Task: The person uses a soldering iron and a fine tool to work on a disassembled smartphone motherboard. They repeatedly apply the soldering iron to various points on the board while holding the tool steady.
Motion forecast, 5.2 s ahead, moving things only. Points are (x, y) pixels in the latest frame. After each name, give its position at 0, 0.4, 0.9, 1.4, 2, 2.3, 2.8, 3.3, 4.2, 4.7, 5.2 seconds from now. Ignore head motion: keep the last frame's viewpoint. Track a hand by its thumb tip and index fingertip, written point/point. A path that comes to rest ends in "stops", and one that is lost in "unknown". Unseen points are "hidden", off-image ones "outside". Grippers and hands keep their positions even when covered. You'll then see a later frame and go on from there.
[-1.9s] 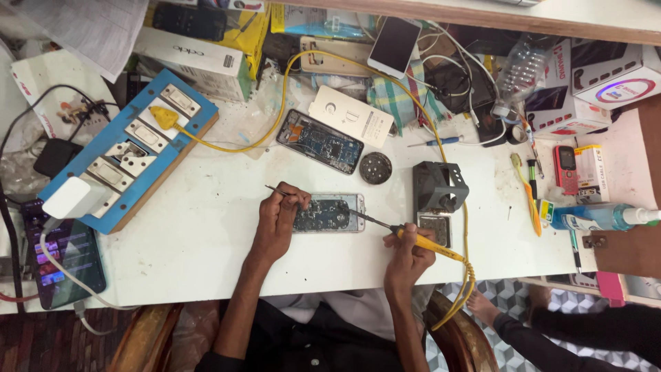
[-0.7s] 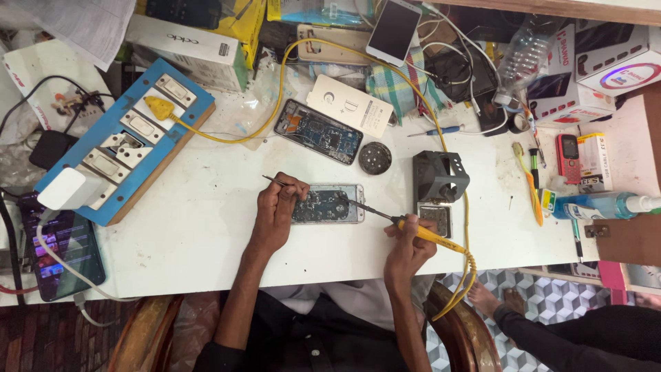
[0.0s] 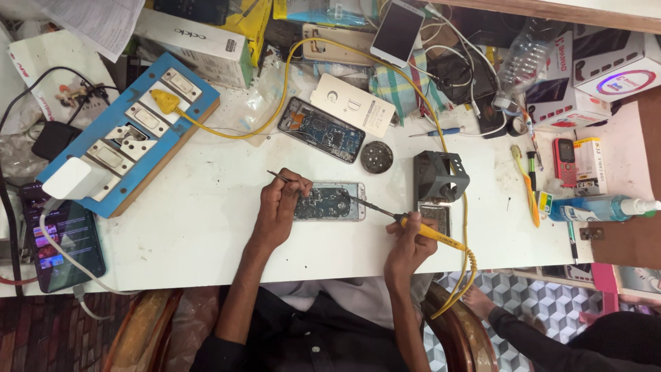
yellow soldering iron: (411, 224) (410, 222) (410, 224) (405, 217) (399, 213) (399, 219) (401, 221) (410, 223) (408, 227) stops
left hand: (294, 179)/(301, 192) (296, 181)/(302, 191) (296, 181)/(303, 193) (299, 171)/(304, 184) (297, 170)/(304, 182) (295, 170)/(305, 174) (297, 173)/(308, 173) (300, 177)/(307, 182) stops
right hand: (417, 215)/(409, 221) (415, 215)/(409, 222) (414, 215)/(405, 220) (410, 187)/(402, 195) (403, 201)/(391, 210) (403, 208)/(390, 217) (407, 211)/(394, 222) (416, 213)/(403, 221) (415, 216)/(405, 225) stops

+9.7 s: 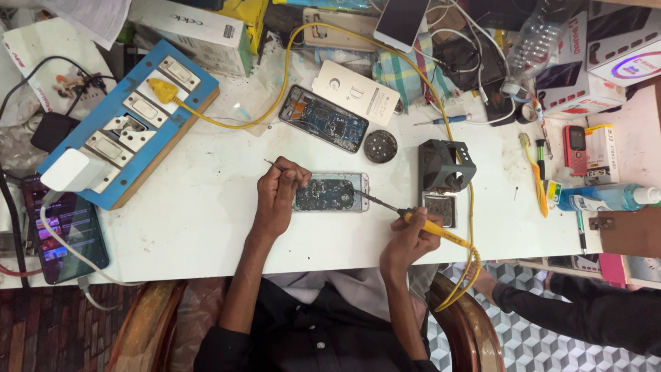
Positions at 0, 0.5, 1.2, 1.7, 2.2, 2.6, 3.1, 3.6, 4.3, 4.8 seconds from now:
right hand: (423, 210)/(402, 223) (425, 206)/(410, 213) (425, 207)/(411, 216) (424, 206)/(411, 214) (420, 204)/(408, 211) (424, 205)/(409, 213) (425, 209)/(409, 215) (421, 206)/(407, 215) (420, 210)/(410, 219) (427, 207)/(404, 222)

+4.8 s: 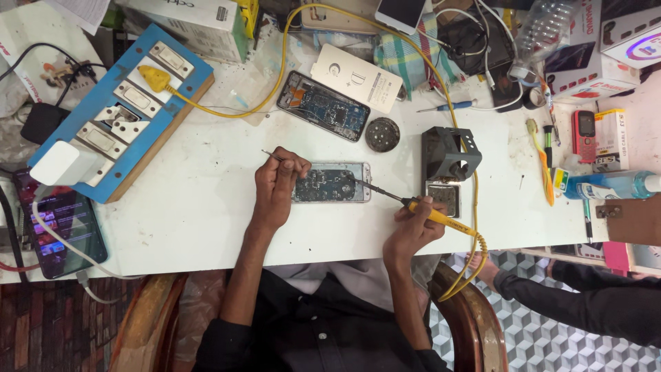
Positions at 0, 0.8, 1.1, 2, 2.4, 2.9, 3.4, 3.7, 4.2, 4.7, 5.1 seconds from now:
yellow soldering iron: (420, 210) (404, 225) (400, 226) (409, 225) (412, 214) (429, 206) (423, 204) (420, 205) (422, 206) (418, 206) (417, 203)
right hand: (430, 197)/(407, 213) (408, 213)/(408, 217) (403, 213)/(404, 220) (416, 213)/(411, 217) (420, 201)/(414, 212) (446, 197)/(427, 208) (437, 195)/(422, 203) (433, 194)/(419, 204) (433, 194)/(417, 199) (427, 193)/(414, 201) (425, 191)/(415, 203)

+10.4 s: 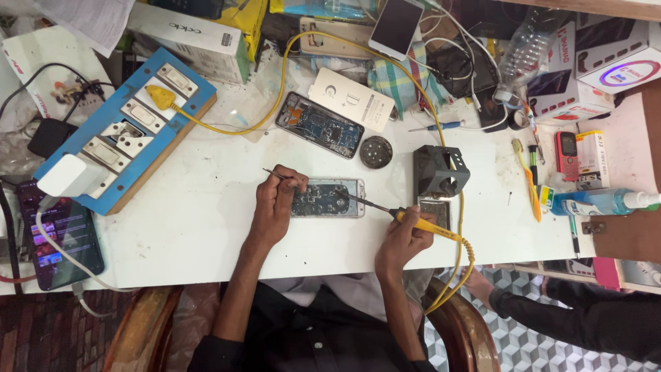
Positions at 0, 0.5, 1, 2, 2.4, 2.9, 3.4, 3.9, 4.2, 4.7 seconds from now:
left hand: (294, 176)/(299, 185) (297, 175)/(302, 184) (294, 176)/(302, 186) (290, 174)/(297, 184) (291, 176)/(297, 185) (293, 176)/(299, 186) (294, 176)/(300, 184) (286, 170)/(300, 170) (287, 169)/(296, 161) (293, 175)/(299, 177)

